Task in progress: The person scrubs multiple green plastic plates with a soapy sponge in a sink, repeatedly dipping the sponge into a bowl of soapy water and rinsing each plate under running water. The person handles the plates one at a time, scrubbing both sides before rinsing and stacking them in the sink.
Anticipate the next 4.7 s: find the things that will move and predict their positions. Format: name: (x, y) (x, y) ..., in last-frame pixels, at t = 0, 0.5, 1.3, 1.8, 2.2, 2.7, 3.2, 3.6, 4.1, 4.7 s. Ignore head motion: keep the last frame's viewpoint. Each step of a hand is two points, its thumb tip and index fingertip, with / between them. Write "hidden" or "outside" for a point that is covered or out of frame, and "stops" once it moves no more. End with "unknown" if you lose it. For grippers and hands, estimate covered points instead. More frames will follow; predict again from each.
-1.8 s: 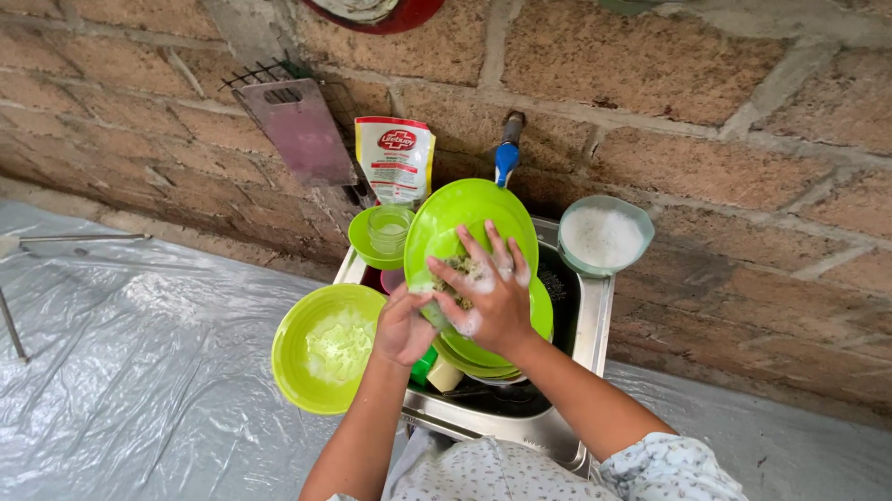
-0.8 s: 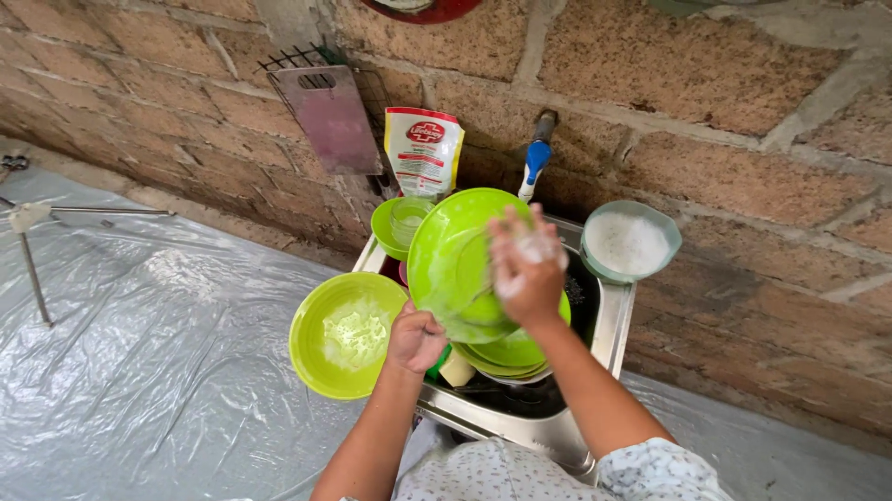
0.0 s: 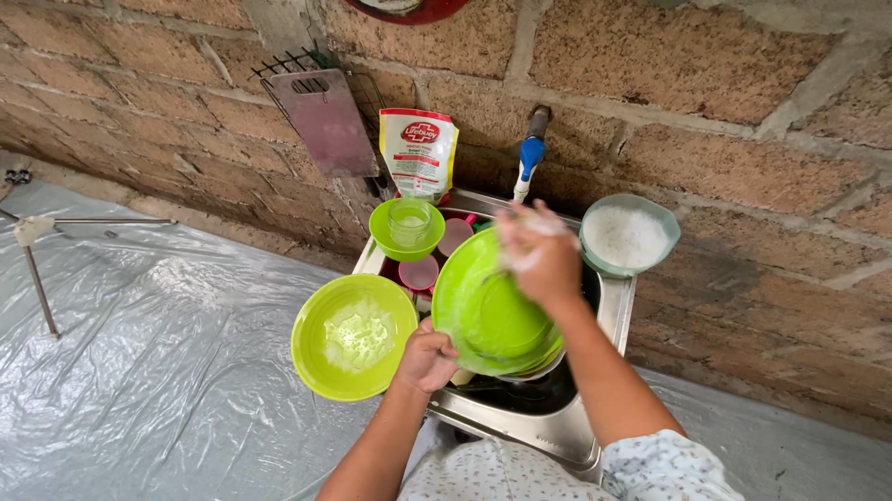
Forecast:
green plastic plate: (496, 302) (509, 295) (473, 289) (467, 286) (468, 259) (484, 276) (470, 268) (465, 279) (471, 291) (480, 286)
soapy olive-green sponge: (527, 239) (483, 276) (505, 242) (501, 240) (523, 272) (535, 287) (546, 301) (544, 298) (520, 267) (508, 288)
left hand: (455, 354)/(465, 315) (459, 349)/(471, 314) (443, 345)/(446, 308) (437, 343)/(441, 304) (443, 329)/(440, 286) (488, 342)/(503, 308) (424, 322)/(442, 293) (436, 325)/(422, 295) (440, 345)/(433, 299) (446, 337)/(439, 291)
right hand: (504, 233)/(498, 219) (453, 281)/(446, 266) (481, 241)/(472, 215) (482, 240)/(478, 225) (522, 271)/(539, 257) (557, 248)/(501, 242) (525, 264)/(538, 259) (540, 256)/(536, 272) (550, 235)/(522, 228) (480, 302)/(514, 255)

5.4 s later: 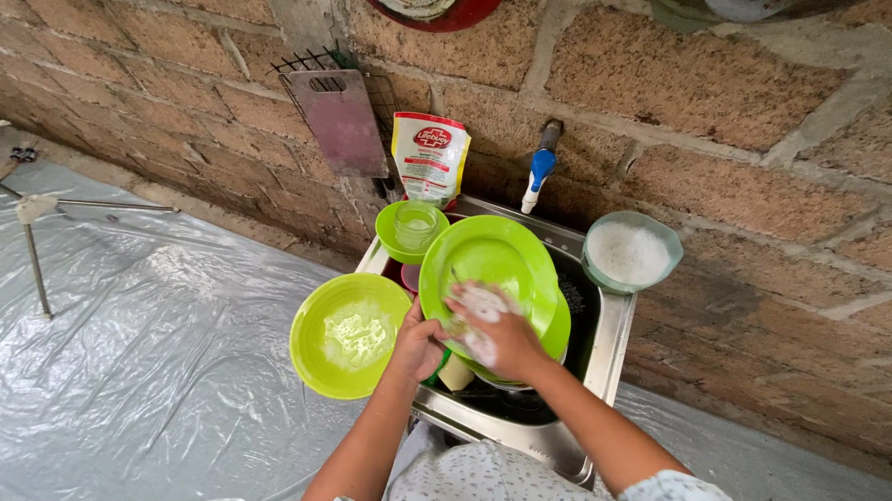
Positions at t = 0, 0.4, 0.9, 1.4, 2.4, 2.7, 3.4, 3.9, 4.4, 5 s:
green plastic plate: (489, 288) (509, 299) (481, 281) (499, 295) (483, 303) (484, 307) (451, 288) (416, 277) (357, 308) (347, 330)
soapy olive-green sponge: (482, 306) (518, 260) (510, 307) (479, 271) (440, 281) (444, 269) (482, 295) (448, 324) (431, 291) (414, 301)
left hand: (445, 338)/(441, 286) (459, 345)/(460, 294) (435, 338)/(434, 293) (449, 347)/(450, 303) (437, 353)/(438, 309) (437, 352)/(440, 305) (426, 331)/(410, 296) (363, 303)/(368, 289) (306, 318)/(315, 312) (313, 349)/(300, 371)
right hand: (461, 338)/(441, 302) (507, 270)/(514, 219) (491, 331)/(490, 307) (461, 298)/(467, 269) (423, 317)/(406, 295) (421, 290)/(406, 265) (450, 315)/(466, 273) (422, 349)/(421, 325) (411, 304)/(423, 270) (400, 314)/(412, 292)

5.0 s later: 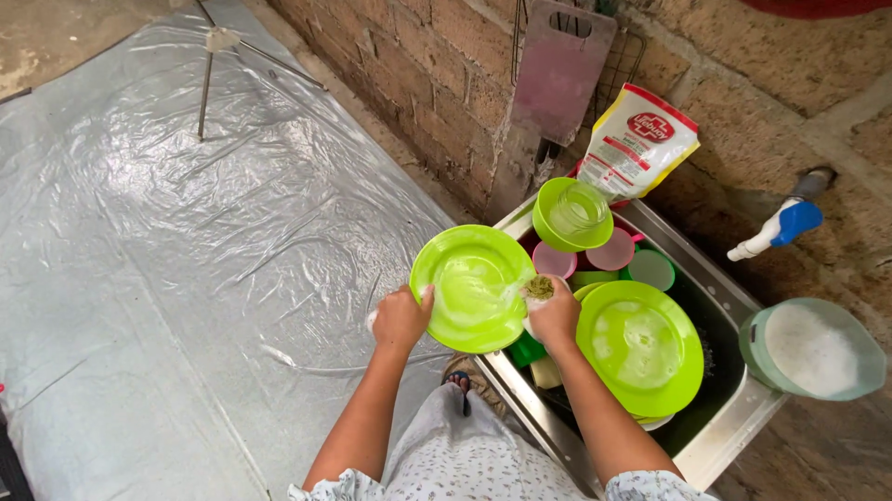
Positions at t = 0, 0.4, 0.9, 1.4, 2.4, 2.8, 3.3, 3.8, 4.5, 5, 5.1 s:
green plastic plate: (637, 348) (637, 348) (637, 348) (631, 354) (636, 345) (677, 353) (678, 347) (658, 333) (665, 333) (661, 333) (657, 336)
soapy olive-green sponge: (539, 288) (542, 292) (630, 326) (703, 390) (691, 390) (696, 398) (727, 400) (836, 338) (802, 335) (736, 332) (722, 334)
left hand: (433, 290)/(409, 302) (433, 292)/(409, 305) (541, 305)/(528, 306) (597, 332)/(578, 300) (619, 316)/(598, 299) (704, 347)/(684, 338) (690, 332)/(666, 299) (601, 346)/(619, 312) (609, 352)/(626, 314) (606, 355)/(624, 313) (595, 355)/(613, 316)
right hand: (521, 294)/(540, 278) (527, 296)/(544, 283) (619, 328)/(633, 305) (687, 387)/(707, 381) (675, 382)/(693, 381) (675, 395)/(694, 387) (698, 389)/(720, 388) (805, 337)/(840, 327) (796, 344)/(807, 321) (714, 338)/(761, 294) (688, 327)/(754, 294)

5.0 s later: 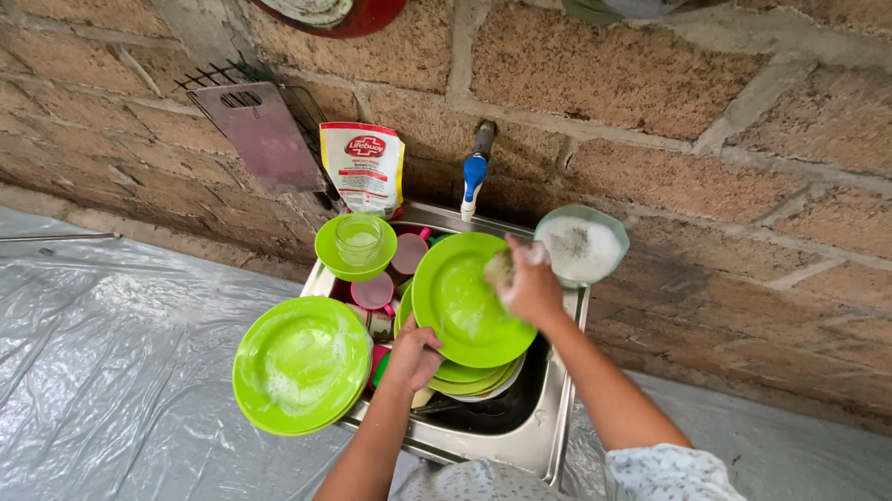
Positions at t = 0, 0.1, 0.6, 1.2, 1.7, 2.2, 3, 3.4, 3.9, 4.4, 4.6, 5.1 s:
green plastic plate: (475, 299) (478, 302) (478, 312) (456, 299) (468, 308) (453, 294) (480, 318) (486, 313) (481, 314) (464, 303) (473, 299) (480, 306)
soapy olive-green sponge: (505, 271) (497, 279) (432, 301) (487, 288) (425, 302) (422, 351) (431, 299) (471, 275) (444, 279) (493, 310) (463, 320) (424, 298)
left hand: (439, 347)/(439, 301) (437, 350)/(437, 308) (430, 359)/(433, 320) (421, 348)/(411, 301) (380, 304)/(421, 291) (414, 319)/(420, 318) (428, 361)/(430, 321) (425, 353)/(429, 319) (427, 350)/(435, 313) (424, 340)/(417, 305) (410, 320)/(419, 311) (377, 299)/(434, 284)
right hand: (493, 286)/(504, 233) (472, 289)/(499, 236) (395, 320)/(404, 288) (466, 280)/(485, 240) (405, 317)/(413, 269) (410, 382)/(402, 354) (413, 326)/(407, 273) (446, 273)/(459, 224) (418, 297)/(416, 261) (460, 316)/(494, 272) (431, 343)/(452, 297) (399, 324)/(400, 277)

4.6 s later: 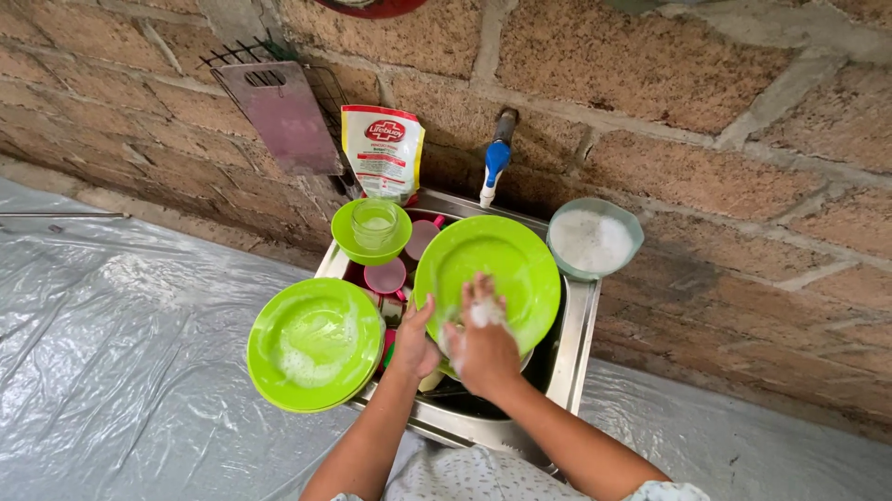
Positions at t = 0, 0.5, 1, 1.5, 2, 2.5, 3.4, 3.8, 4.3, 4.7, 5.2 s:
green plastic plate: (486, 289) (498, 294) (482, 291) (497, 320) (464, 310) (492, 326) (484, 320) (493, 327) (494, 327) (497, 316) (495, 312)
soapy olive-green sponge: (479, 309) (443, 285) (490, 330) (490, 268) (468, 312) (477, 275) (501, 262) (464, 297) (461, 295) (488, 263) (471, 261)
left hand: (424, 309)/(432, 300) (397, 284)/(452, 272) (441, 325)/(436, 292) (447, 358)/(456, 311) (414, 348)/(415, 309) (440, 357)/(446, 314) (431, 355)/(438, 310) (438, 358)/(444, 324) (438, 356)/(444, 313) (443, 344)/(446, 305) (444, 344)/(427, 305)
right hand: (448, 331)/(469, 285) (418, 310)/(420, 263) (479, 352)/(466, 326) (461, 278)/(477, 231) (449, 345)/(431, 314) (460, 286)/(461, 241) (477, 264)/(486, 226) (445, 318)/(430, 280) (439, 315)/(425, 277) (460, 264)/(467, 228) (457, 277)/(452, 233)

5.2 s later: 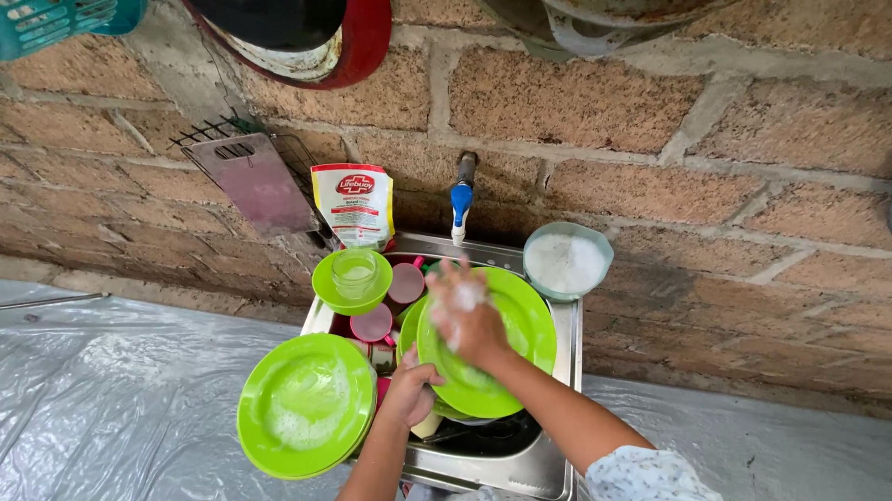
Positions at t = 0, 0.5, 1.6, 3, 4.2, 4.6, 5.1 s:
green plastic plate: (486, 341) (484, 348) (488, 341) (454, 315) (475, 341) stops
soapy olive-green sponge: (454, 295) (447, 314) (486, 289) (512, 312) (481, 286) (459, 316) (445, 330)
left hand: (439, 380)/(420, 342) (438, 381)/(435, 335) (440, 352)/(422, 354) (403, 322)/(415, 310) (441, 399)/(444, 356) (450, 388)/(453, 350) (438, 387)/(444, 345)
right hand: (442, 312)/(432, 271) (428, 325)/(413, 296) (455, 297)/(464, 252) (488, 330)/(489, 306) (469, 278)/(458, 259) (445, 331)/(423, 317) (423, 352)/(401, 333)

